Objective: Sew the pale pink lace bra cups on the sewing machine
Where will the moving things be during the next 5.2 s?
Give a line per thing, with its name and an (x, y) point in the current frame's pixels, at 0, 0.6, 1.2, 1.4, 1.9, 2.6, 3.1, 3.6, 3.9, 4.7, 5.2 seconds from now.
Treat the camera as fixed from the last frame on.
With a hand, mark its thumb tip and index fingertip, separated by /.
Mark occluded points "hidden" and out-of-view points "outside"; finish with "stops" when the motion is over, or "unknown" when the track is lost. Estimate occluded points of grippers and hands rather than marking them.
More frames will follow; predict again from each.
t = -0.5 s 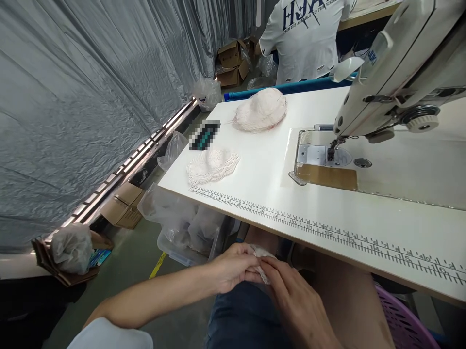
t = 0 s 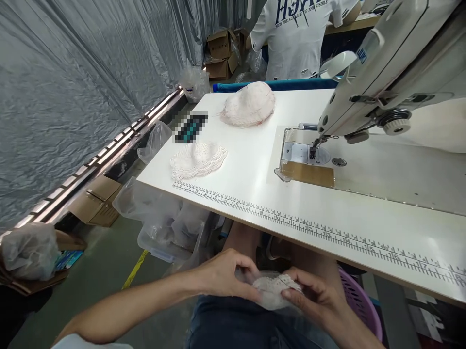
pale pink lace bra cup with sheer lining: (275, 290) (274, 300) (274, 305) (272, 304) (274, 300) (267, 309) (267, 312) (265, 312) (268, 314) (262, 314) (262, 311)
left hand: (264, 306)/(263, 281) (266, 310)/(266, 296) (261, 314)/(263, 304) (257, 308)/(261, 306) (256, 312)/(260, 300) (262, 313)/(259, 308) (265, 322)/(263, 306) (266, 315)/(259, 310) (267, 315)/(258, 311) (262, 305)/(261, 308) (253, 307)/(257, 307)
right hand: (279, 289)/(277, 294) (279, 296)/(276, 297) (284, 293)/(282, 295) (283, 292)/(283, 297) (280, 287)/(281, 294) (273, 305)/(270, 309) (268, 307)/(271, 315) (272, 299)/(276, 319) (275, 304)/(277, 323) (266, 307)/(269, 316) (270, 300)/(274, 309)

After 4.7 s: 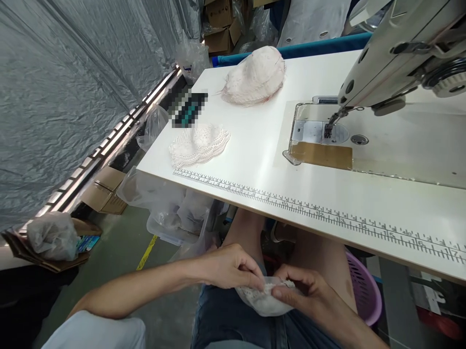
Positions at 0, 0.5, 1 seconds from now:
left hand: (268, 289)/(266, 291) (257, 290)/(262, 289) (251, 288)/(259, 289)
right hand: (271, 292)/(274, 298) (276, 284)/(279, 291) (279, 277)/(281, 288)

